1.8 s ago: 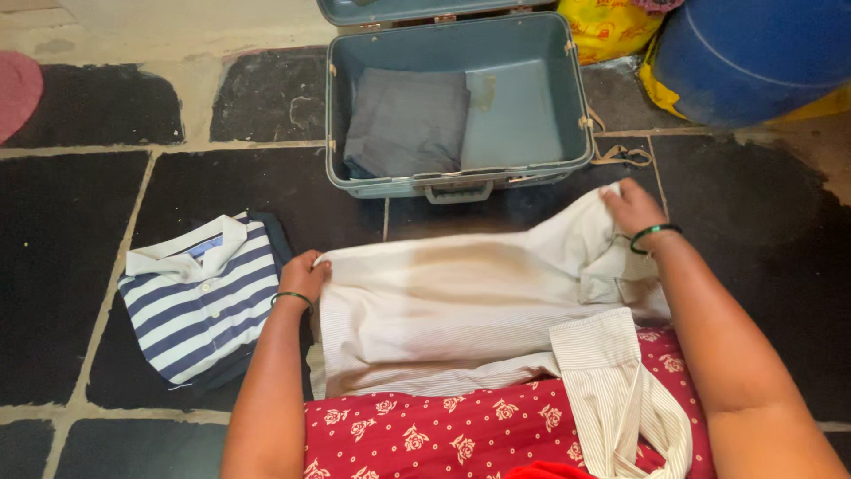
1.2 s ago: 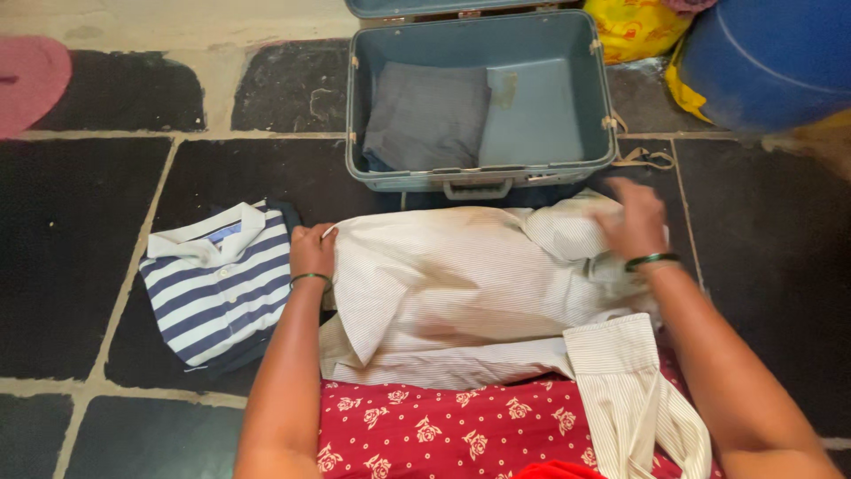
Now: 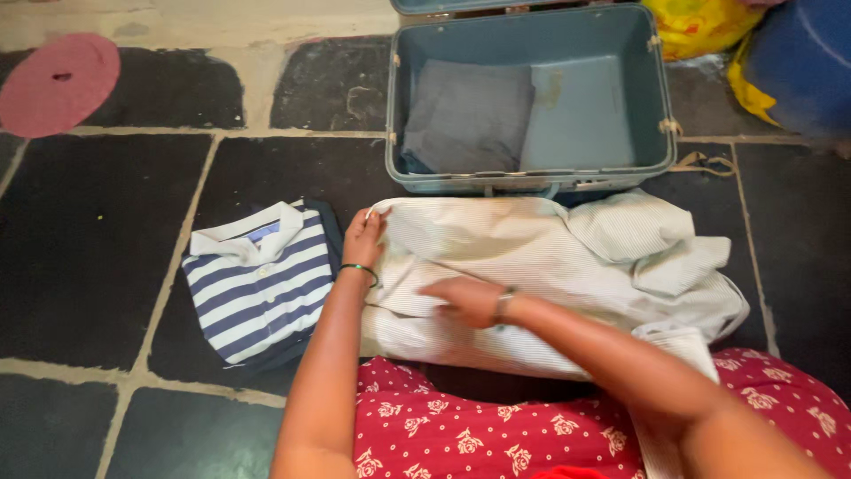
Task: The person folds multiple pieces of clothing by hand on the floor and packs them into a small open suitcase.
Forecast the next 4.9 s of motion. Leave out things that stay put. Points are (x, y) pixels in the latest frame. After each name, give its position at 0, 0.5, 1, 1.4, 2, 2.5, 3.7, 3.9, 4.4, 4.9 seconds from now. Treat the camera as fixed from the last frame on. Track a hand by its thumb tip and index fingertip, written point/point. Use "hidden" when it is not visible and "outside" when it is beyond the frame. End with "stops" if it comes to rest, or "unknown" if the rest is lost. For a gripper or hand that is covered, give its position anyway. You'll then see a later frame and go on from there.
white pinstriped long-sleeve shirt: (539, 282) (536, 288) (535, 300) (539, 299) (545, 290) (536, 290) (543, 309) (537, 304) (531, 296) (530, 298)
left hand: (376, 213)/(384, 210) (372, 232)/(376, 229) (372, 275)/(383, 267) (368, 254)/(354, 246) (388, 237)/(383, 234) (430, 283)/(420, 236) (365, 283)/(376, 279) (397, 264)/(394, 259) (439, 274)/(421, 243) (454, 290)/(420, 237)
right hand: (445, 313)/(426, 292) (677, 224)/(674, 208) (718, 243)/(717, 246) (673, 222)/(692, 231) (659, 198)/(675, 200) (643, 249)/(662, 231) (731, 311)/(756, 308) (654, 226)/(680, 252) (674, 201)/(664, 209) (660, 225)/(657, 231)

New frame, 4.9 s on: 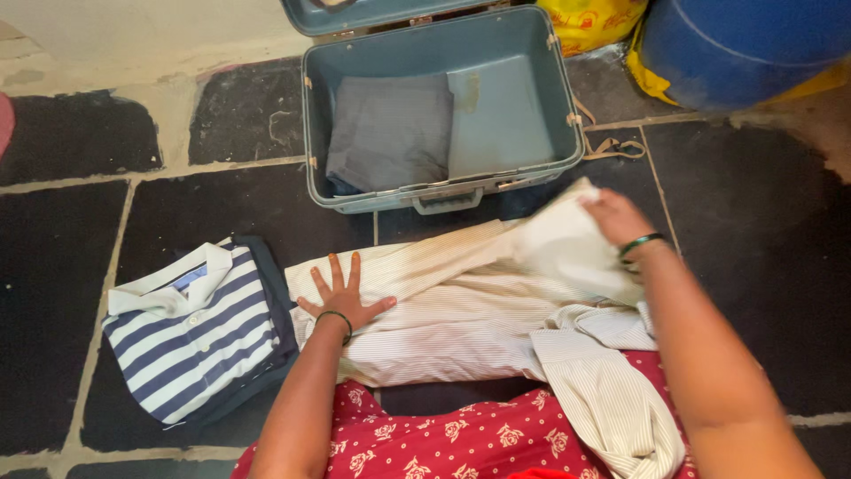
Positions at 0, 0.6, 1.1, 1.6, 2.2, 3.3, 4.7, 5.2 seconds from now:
white pinstriped long-sleeve shirt: (476, 299) (471, 299) (480, 293) (493, 303) (482, 297) (478, 299) (478, 302) (503, 312)
left hand: (398, 306)/(358, 256) (387, 286)/(356, 255) (386, 290)/(354, 254) (397, 271)/(391, 257) (466, 275)/(429, 248) (441, 294)/(444, 272) (407, 330)/(389, 295) outside
right hand: (587, 209)/(588, 214) (585, 199)/(600, 206) (637, 227)/(681, 226) (652, 244)/(661, 228) (563, 237)/(563, 216) (566, 239)/(562, 230) (592, 254)/(572, 254) (549, 280)/(546, 287)

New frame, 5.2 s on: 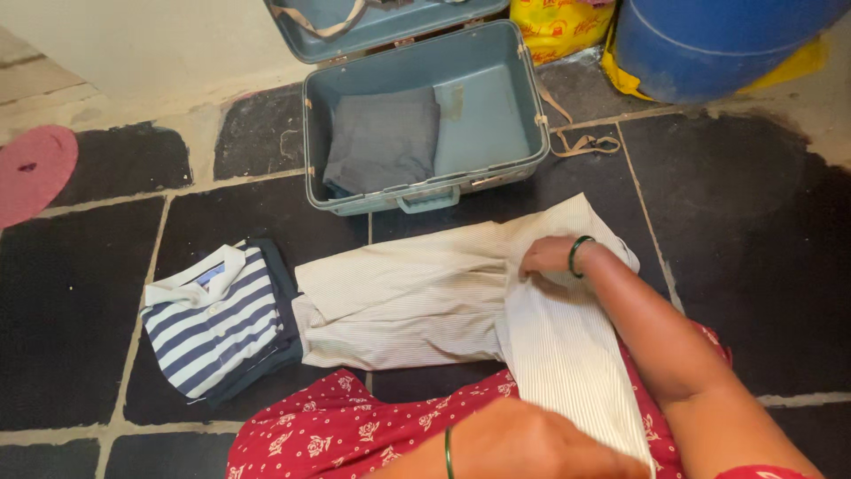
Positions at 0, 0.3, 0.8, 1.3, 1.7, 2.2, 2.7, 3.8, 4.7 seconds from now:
white pinstriped long-sleeve shirt: (468, 290) (461, 288) (469, 293) (466, 289) (450, 283) (467, 270) (476, 289) (476, 283) (466, 271)
left hand: outside/(617, 474) (376, 238)/(390, 232) (336, 275)/(336, 269) (387, 298)/(385, 288) (429, 363)/(430, 306) (368, 314)/(369, 308) (318, 346)/(323, 344) (352, 322)/(347, 322) (314, 284)/(310, 272)
right hand: (530, 269)/(530, 277) (556, 217)/(553, 260) (552, 228)/(553, 228) (562, 317)/(570, 298) (579, 241)/(575, 242) (642, 171)/(638, 168) (648, 322)/(628, 317) (592, 358)/(594, 349) (589, 221)/(580, 223)

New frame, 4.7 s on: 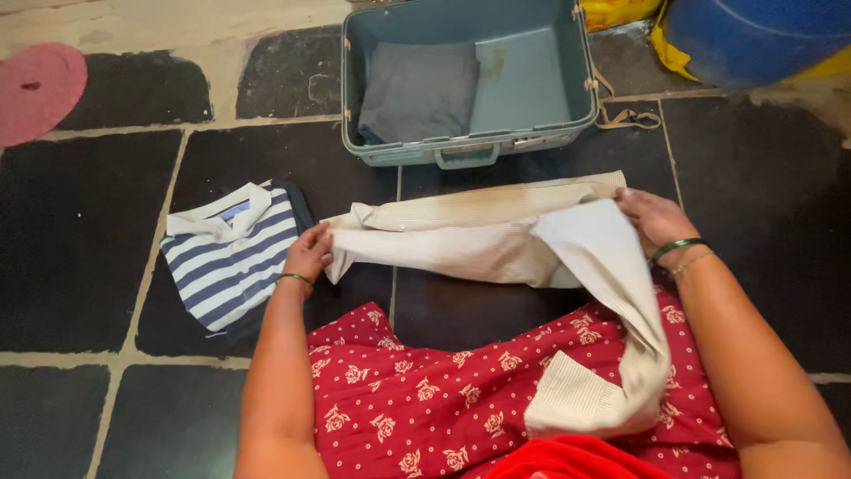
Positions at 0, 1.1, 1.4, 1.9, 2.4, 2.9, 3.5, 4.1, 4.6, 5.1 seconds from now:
white pinstriped long-sleeve shirt: (492, 237) (492, 244) (496, 238) (501, 220) (508, 221) (496, 225) (498, 221) (497, 222) (506, 220) (507, 216)
left hand: (333, 237)/(328, 226) (377, 247)/(358, 212) (417, 281)/(406, 238) (423, 269)/(411, 229) (480, 271)/(466, 208) (428, 235)/(414, 212) (335, 232)/(333, 220) (361, 258)/(361, 234) (369, 235)/(359, 237) (365, 215)/(340, 191)
right hand: (626, 195)/(614, 198) (605, 225)/(614, 236) (584, 251)/(604, 215) (607, 246)/(615, 214) (511, 241)/(491, 233) (580, 214)/(579, 211) (563, 238)/(562, 200) (612, 199)/(602, 204) (601, 193)/(602, 195) (574, 168)/(583, 150)

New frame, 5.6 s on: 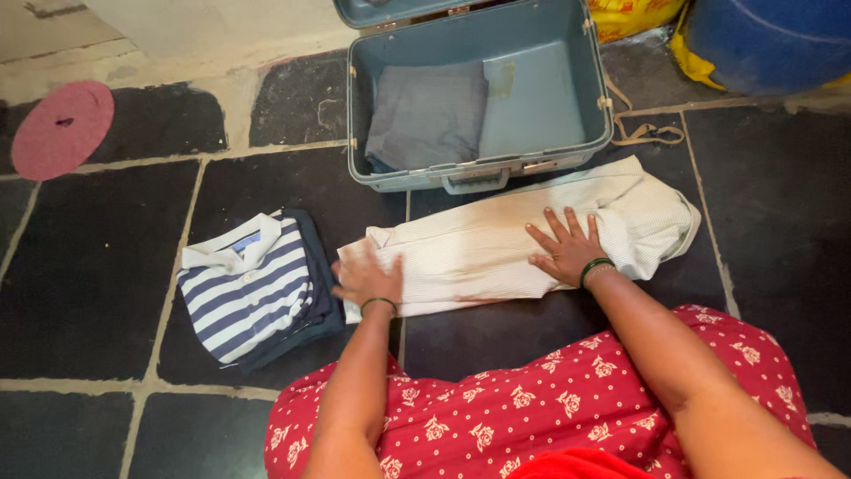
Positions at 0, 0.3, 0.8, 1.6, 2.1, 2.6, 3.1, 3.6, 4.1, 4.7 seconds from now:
white pinstriped long-sleeve shirt: (512, 245) (516, 247) (499, 268) (529, 262) (501, 273) (420, 290) (433, 284) (436, 283) (441, 292) (446, 290)
left hand: (407, 263)/(370, 245) (387, 274)/(348, 279) (360, 255)/(360, 252) (429, 268)/(420, 281) (432, 252)/(428, 247) (377, 242)/(409, 249) (400, 248)/(412, 250) (404, 254)/(413, 256) (431, 269)/(407, 257) (448, 257)/(442, 225)
right hand: (531, 261)/(529, 226) (530, 263)/(529, 228) (496, 264)/(496, 231) (568, 223)/(588, 212) (589, 240)/(608, 212) (422, 355)/(410, 315) (481, 322)/(480, 266) (490, 294)/(469, 274) (497, 300)/(504, 286) (476, 298)/(477, 272)

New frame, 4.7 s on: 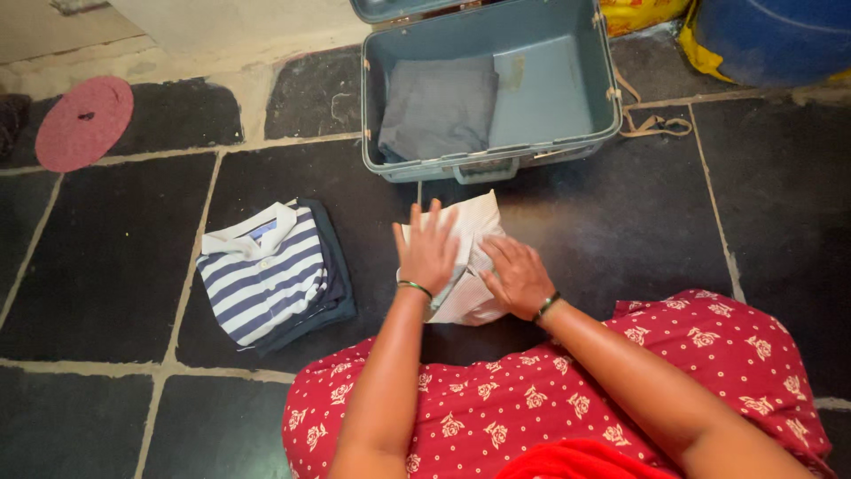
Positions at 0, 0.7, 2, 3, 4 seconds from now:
white pinstriped long-sleeve shirt: (459, 259) (446, 261) (519, 99) (525, 91) (525, 91)
navy and white striped polo shirt: (262, 273) (262, 273) (262, 273) (268, 251) (261, 241)
left hand: (456, 242)/(452, 211) (347, 218)/(339, 206) (414, 190)/(407, 184) (408, 168)/(397, 164) (410, 179)/(407, 173)
right hand: (484, 280)/(485, 255) (470, 253)/(479, 230) (563, 109)/(582, 82) (289, 287)/(263, 269) (293, 237)/(269, 232)

